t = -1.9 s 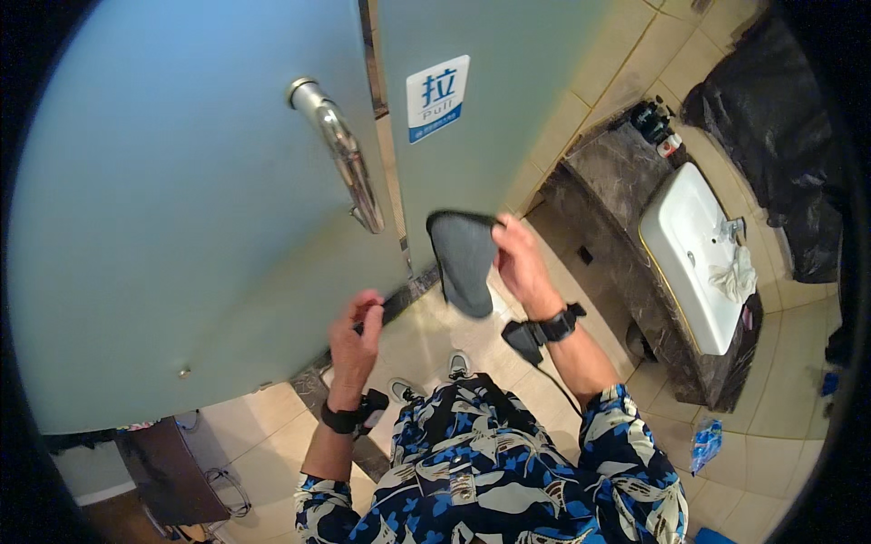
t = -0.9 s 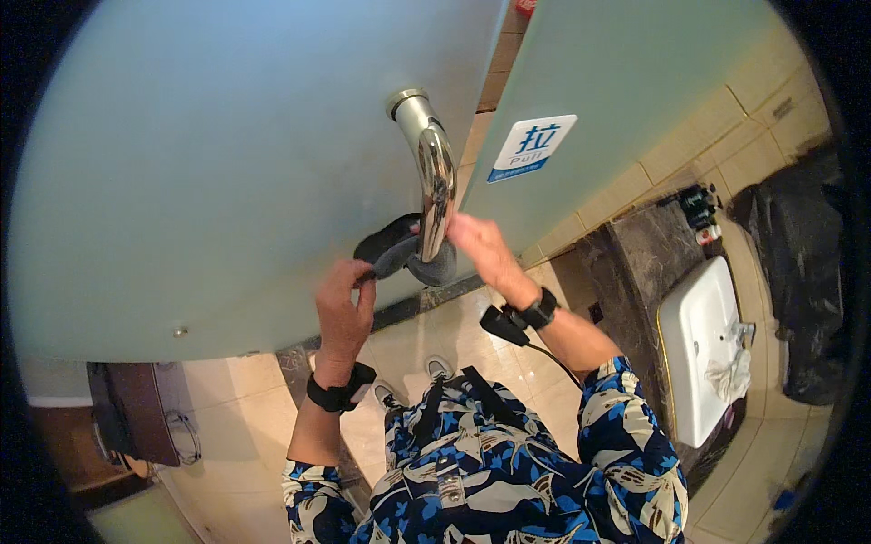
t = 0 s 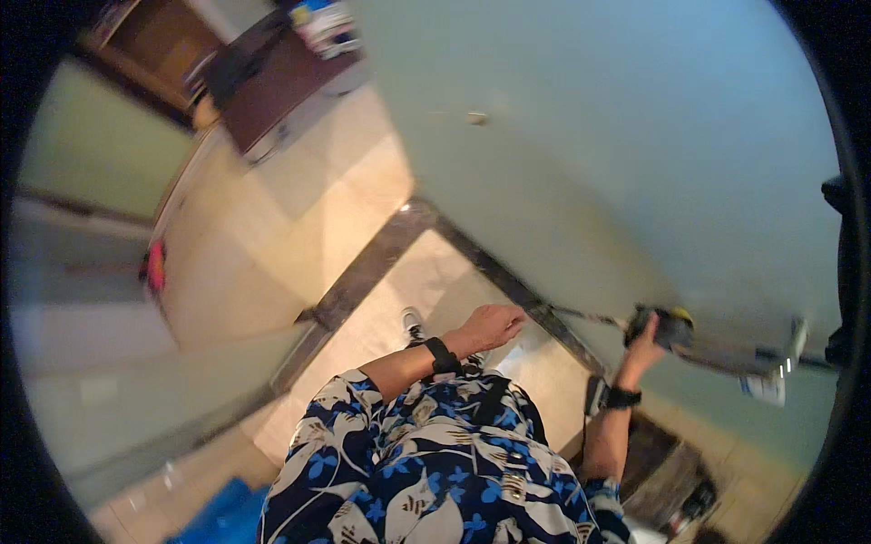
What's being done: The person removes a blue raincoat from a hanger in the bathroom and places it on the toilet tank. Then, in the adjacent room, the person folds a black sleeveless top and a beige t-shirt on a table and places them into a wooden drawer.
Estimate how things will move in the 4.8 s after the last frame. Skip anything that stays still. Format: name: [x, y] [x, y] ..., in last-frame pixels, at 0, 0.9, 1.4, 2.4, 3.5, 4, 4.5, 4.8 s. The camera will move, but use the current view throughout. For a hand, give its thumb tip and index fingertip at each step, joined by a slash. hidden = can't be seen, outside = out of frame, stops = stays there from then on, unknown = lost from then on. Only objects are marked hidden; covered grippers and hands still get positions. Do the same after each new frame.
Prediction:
left hand: [518, 328]/[518, 320] [351, 357]/[359, 356] [413, 404]/[418, 406] [372, 369]/[379, 366] [331, 350]/[338, 348] [334, 330]/[338, 330] [306, 278]/[312, 276] [308, 290]/[317, 290]
right hand: [652, 312]/[656, 314] [530, 283]/[538, 288] [457, 170]/[463, 169] [415, 161]/[423, 160] [436, 130]/[441, 130] [396, 160]/[402, 161] [404, 146]/[410, 148] [402, 138]/[406, 143]

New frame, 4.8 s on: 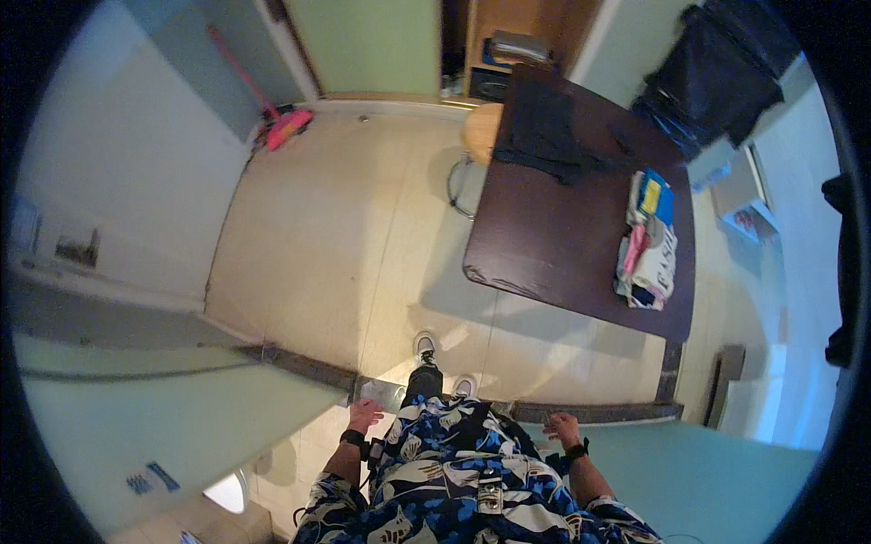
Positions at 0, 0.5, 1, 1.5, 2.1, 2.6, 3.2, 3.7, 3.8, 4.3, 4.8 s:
left hand: [373, 398]/[379, 403] [373, 358]/[382, 358] [396, 424]/[399, 427] [363, 450]/[371, 449] [353, 461]/[357, 460] [359, 457]/[362, 462] [363, 459]/[366, 460] [360, 459]/[364, 457] [363, 452]/[366, 450] [358, 459]/[363, 456] [358, 457]/[362, 455]
right hand: [554, 416]/[550, 418] [544, 394]/[543, 398] [524, 334]/[525, 335] [486, 357]/[486, 355] [451, 371]/[454, 369] [473, 373]/[470, 366] [465, 387]/[467, 377] [464, 396]/[465, 385] [469, 391]/[469, 380] [459, 395]/[456, 387] [473, 387]/[467, 381]

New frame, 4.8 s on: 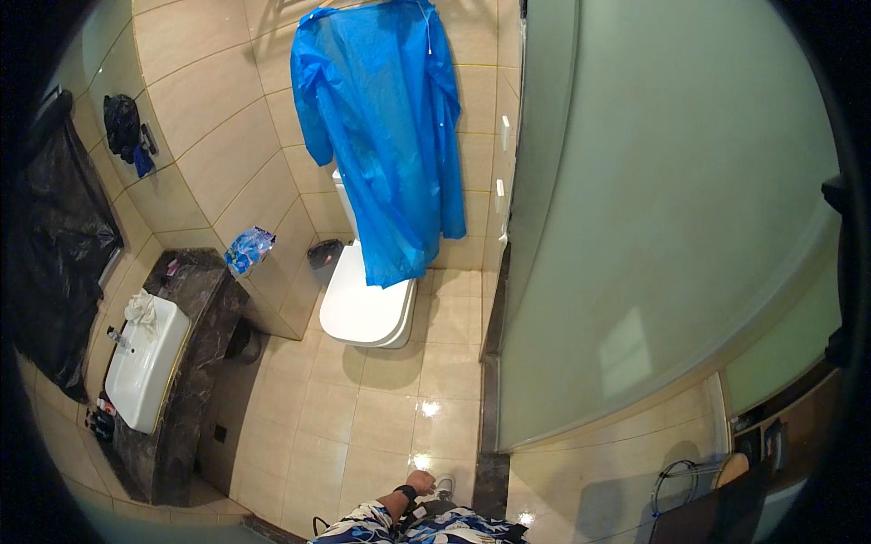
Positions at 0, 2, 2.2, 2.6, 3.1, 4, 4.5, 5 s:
blue raincoat: [384, 136] [384, 136] [384, 136] [384, 136] [384, 136] [384, 136] [384, 136] [361, 58]
left hand: [434, 480]/[434, 482] [386, 491]/[387, 493] [368, 479]/[368, 478] [329, 443]/[330, 445] [339, 441]/[338, 442] [336, 401]/[338, 404] [347, 394]/[347, 399] [358, 381]/[356, 381]
right hand: outside [508, 528]/[509, 529] [491, 510]/[493, 511] [465, 463]/[462, 470] [468, 419]/[467, 425] [433, 174]/[430, 177] [442, 44]/[448, 38] [430, 12]/[444, 4]

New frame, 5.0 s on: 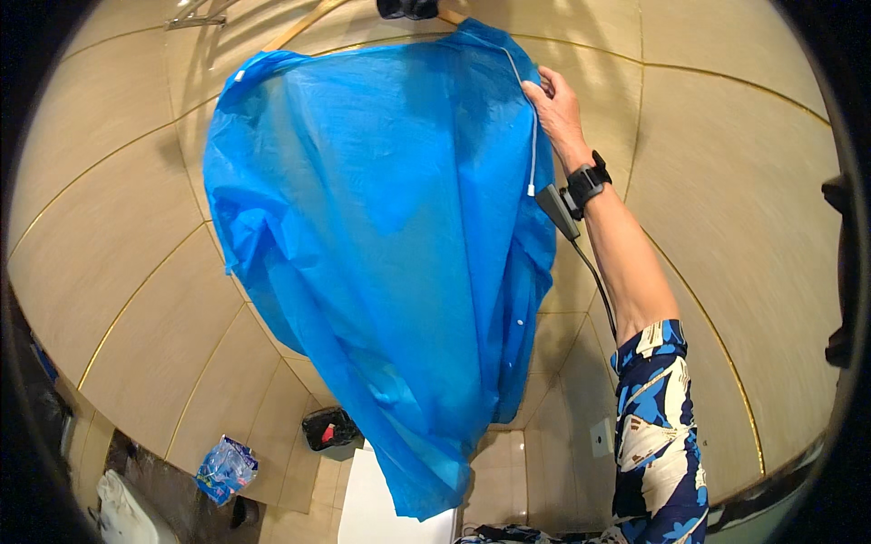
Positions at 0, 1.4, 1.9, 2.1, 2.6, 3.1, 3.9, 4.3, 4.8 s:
blue raincoat: [388, 245] [382, 291] [400, 310] [407, 318] [427, 337] [430, 336] [370, 394] [328, 398] [364, 331]
right hand: [518, 84]/[535, 69] [450, 74]/[450, 60] unknown

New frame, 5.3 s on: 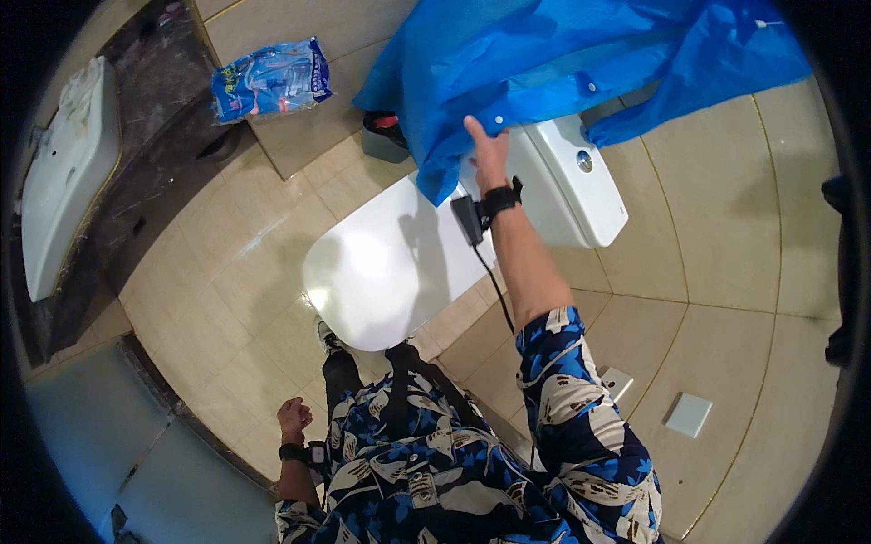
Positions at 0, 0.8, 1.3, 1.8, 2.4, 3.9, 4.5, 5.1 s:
blue raincoat: [544, 71] [535, 55] outside stops
left hand: [298, 397]/[300, 399] [302, 399]/[304, 400] [300, 393]/[302, 394] [313, 399]/[309, 398] [304, 327]/[302, 340] [299, 317]/[298, 331] [284, 321]/[283, 333] [284, 318]/[281, 327]
right hand: [470, 119]/[490, 114] [466, 108]/[457, 101] [474, 197]/[469, 198] [461, 355]/[459, 359] [455, 350]/[456, 358] [449, 353]/[445, 359] [435, 399]/[431, 404] [437, 413]/[430, 420]

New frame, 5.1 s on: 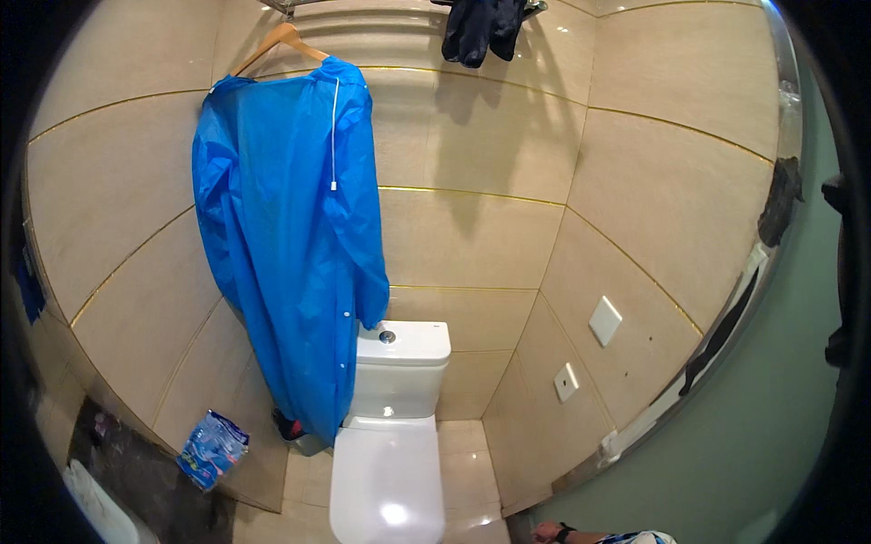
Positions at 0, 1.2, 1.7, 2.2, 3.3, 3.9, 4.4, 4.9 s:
right hand: [530, 528]/[532, 535] outside outside outside unknown

